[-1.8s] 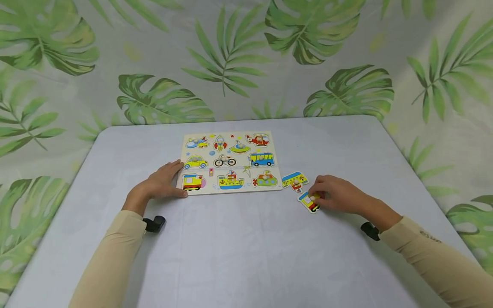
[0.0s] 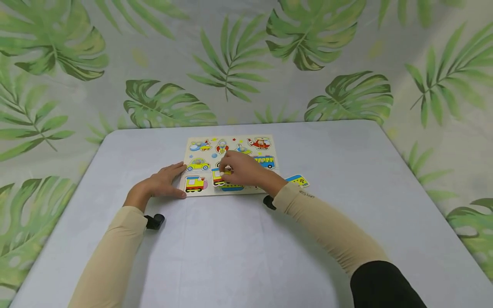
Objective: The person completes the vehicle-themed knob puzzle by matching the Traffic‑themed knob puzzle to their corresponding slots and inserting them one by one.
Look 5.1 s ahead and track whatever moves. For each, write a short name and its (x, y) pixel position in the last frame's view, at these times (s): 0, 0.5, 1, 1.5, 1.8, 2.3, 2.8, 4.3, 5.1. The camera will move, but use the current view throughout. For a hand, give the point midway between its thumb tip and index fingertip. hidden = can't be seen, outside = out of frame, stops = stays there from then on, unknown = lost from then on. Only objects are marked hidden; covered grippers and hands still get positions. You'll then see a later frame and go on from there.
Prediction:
red and yellow train puzzle piece: (220, 177) (203, 179) (195, 184) stops
blue and yellow ship puzzle piece: (297, 181) (297, 181) (297, 181) (297, 181) (297, 181) (297, 181) (297, 181) (294, 183) (299, 191)
right hand: (226, 176) (209, 177) (203, 181) (199, 183) (199, 183) (199, 183) (205, 176) (299, 186) (300, 188)

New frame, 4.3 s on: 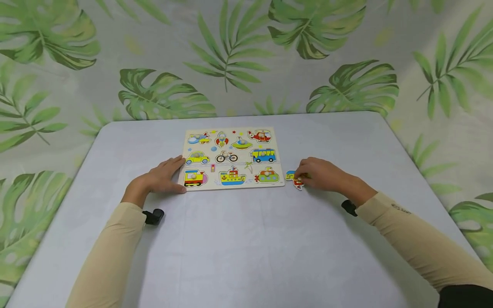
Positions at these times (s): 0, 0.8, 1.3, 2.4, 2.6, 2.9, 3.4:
blue and yellow ship puzzle piece: (296, 178) (301, 186) (301, 186) (257, 169) (241, 170) (232, 176) (231, 178)
right hand: (301, 181) (302, 183) (302, 184) (261, 165) (244, 167) (236, 171) (235, 175)

